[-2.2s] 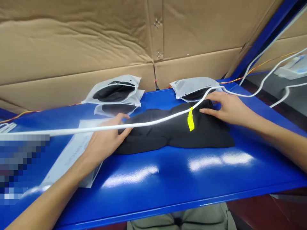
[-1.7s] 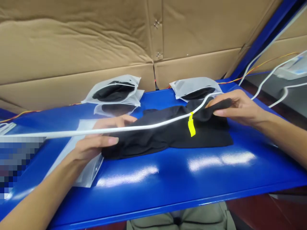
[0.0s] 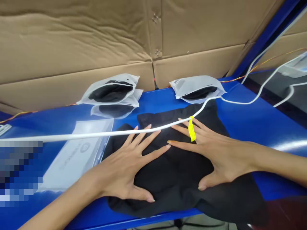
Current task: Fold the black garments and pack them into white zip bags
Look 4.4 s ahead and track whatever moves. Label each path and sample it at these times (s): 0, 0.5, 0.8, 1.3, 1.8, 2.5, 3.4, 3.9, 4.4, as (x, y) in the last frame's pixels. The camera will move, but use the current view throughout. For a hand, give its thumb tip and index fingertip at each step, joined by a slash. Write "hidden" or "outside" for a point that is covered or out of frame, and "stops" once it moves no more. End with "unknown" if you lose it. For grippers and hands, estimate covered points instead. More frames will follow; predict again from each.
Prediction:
black garment with white logo: (198, 94) (198, 94) (198, 94) (198, 94) (194, 95) (195, 94) (201, 91) hidden (180, 146)
white zip bag: (197, 86) (197, 86) (197, 86) (195, 86) (194, 86) (195, 87) (201, 87) (186, 114) (177, 126)
left hand: (154, 206)/(170, 147) (157, 198)/(170, 148) (158, 195)/(170, 148) (163, 186)/(172, 147) (163, 183)/(173, 146) (161, 184)/(173, 148) (162, 186)/(172, 149) (164, 187)/(172, 148) (155, 155)/(158, 145)
right hand: (197, 190)/(169, 141) (190, 134)/(177, 118) (200, 109)/(190, 103) (199, 107)/(195, 101) (199, 108)/(197, 101) (202, 102)/(198, 92) (213, 91)/(206, 87) (205, 120)/(193, 122) (191, 138)/(182, 137)

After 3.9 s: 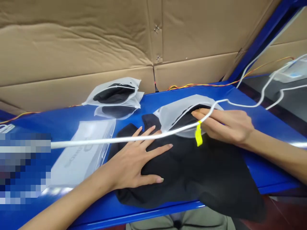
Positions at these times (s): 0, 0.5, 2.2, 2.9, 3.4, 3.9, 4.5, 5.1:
black garment with white logo: (187, 119) (178, 135) (201, 144) (193, 151) (187, 152) (185, 151) (178, 146) (177, 141)
white zip bag: (184, 114) (176, 124) (158, 171) (113, 166) (90, 164) (89, 158) (83, 150) (83, 150)
left hand: (164, 182)/(172, 147) (156, 152)/(159, 144) (142, 141)/(130, 147) unknown
right hand: (202, 120)/(191, 122) (189, 137)/(181, 136) (204, 172)/(208, 179) (206, 159)/(208, 165) (200, 155)/(202, 164) (193, 152)/(195, 161) (196, 157)/(175, 137) (186, 136)/(180, 123)

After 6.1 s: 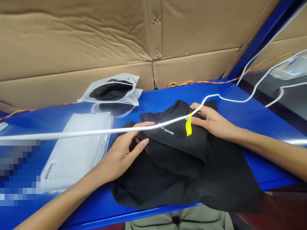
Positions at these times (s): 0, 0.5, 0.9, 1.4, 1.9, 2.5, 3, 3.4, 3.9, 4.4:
black garment with white logo: (177, 137) (169, 134) (164, 138) (170, 128) (166, 132) (166, 128) (170, 127) (169, 127) (173, 138) (180, 157)
left hand: (148, 139)/(153, 125) (152, 141)/(142, 111) (158, 154)/(147, 112) (146, 144)/(147, 120) (122, 130)/(126, 125) (131, 122)/(128, 112) (130, 122)/(132, 117) (130, 124)/(128, 120) (121, 163)/(122, 167) (145, 166)/(158, 142)
right hand: (183, 119)/(183, 115) (187, 124)/(186, 106) (183, 162)/(168, 147) (193, 118)/(194, 105) (196, 112)/(196, 103) (195, 111)/(198, 100) unknown

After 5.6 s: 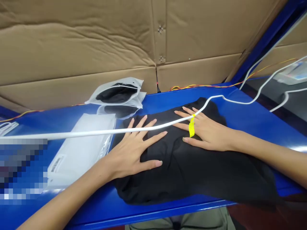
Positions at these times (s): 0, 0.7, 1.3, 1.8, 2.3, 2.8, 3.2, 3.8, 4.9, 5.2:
black garment with orange logo: (117, 94) (117, 94) (117, 94) (133, 101) (136, 103) (165, 124) (171, 142) (171, 143) (185, 150) (193, 152)
white zip bag: (116, 89) (116, 89) (119, 91) (129, 94) (131, 95) (159, 121) (166, 133) (165, 133) (168, 137) (169, 141)
left hand: (162, 164)/(166, 133) (133, 117)/(129, 100) (116, 106)/(102, 93) (116, 103)/(113, 104) (124, 112)/(122, 98) (132, 131)/(141, 131) (149, 159)/(160, 131) (156, 157)/(162, 125) (157, 153)/(169, 134) (150, 144)/(172, 136)
right hand: (183, 140)/(171, 125) (184, 140)/(173, 126) (184, 140)/(174, 126) (184, 140)/(174, 126) (184, 139)/(174, 126) (184, 140)/(175, 130) (188, 133)/(181, 126) (199, 150)/(190, 154) (195, 139)/(178, 137) (198, 142)/(189, 145)

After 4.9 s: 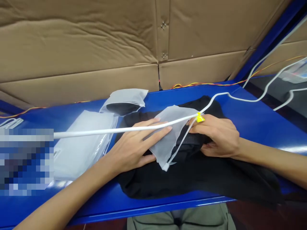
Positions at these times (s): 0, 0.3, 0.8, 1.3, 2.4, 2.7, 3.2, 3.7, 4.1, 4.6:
black garment with orange logo: (187, 146) (194, 148) (196, 157) (194, 153) (194, 152) (194, 153) (194, 152) (191, 152) (181, 143) (180, 137)
white zip bag: (170, 133) (172, 135) (148, 129) (124, 116) (82, 137) (86, 131) (96, 121) (84, 141) stops
left hand: (158, 149)/(171, 130) (151, 140)/(174, 132) (129, 135)/(144, 130) (118, 131)/(116, 118) (122, 131)/(119, 132) (123, 130)/(118, 136) (124, 126)/(127, 114) (122, 127)/(129, 108) (156, 151)/(161, 154) (164, 148)/(160, 139)
right hand: (197, 136)/(180, 134) (200, 139)/(190, 141) (209, 155)/(202, 148) (223, 161)/(204, 147) (220, 158)/(201, 143) (219, 160)/(202, 144) (219, 160)/(200, 145) (200, 144)/(202, 154) (200, 149)/(184, 133) (191, 152)/(178, 125)

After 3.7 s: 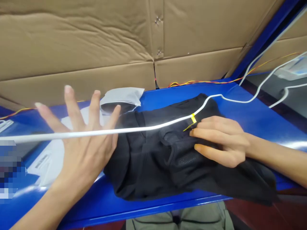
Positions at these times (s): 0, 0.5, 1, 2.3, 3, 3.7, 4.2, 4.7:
black garment with orange logo: (187, 152) (177, 143) (176, 136) (172, 129) (167, 131) (168, 136) (167, 136) (164, 137)
left hand: (116, 128)/(123, 108) (151, 152)/(156, 156) (159, 148)/(156, 139) (146, 129)/(144, 114) (139, 124)/(133, 108) (145, 125)/(135, 106) (150, 132)/(149, 125) (152, 135)/(146, 111)
right hand: (196, 143)/(198, 153) (196, 148)/(179, 133) (187, 152)/(173, 125) unknown

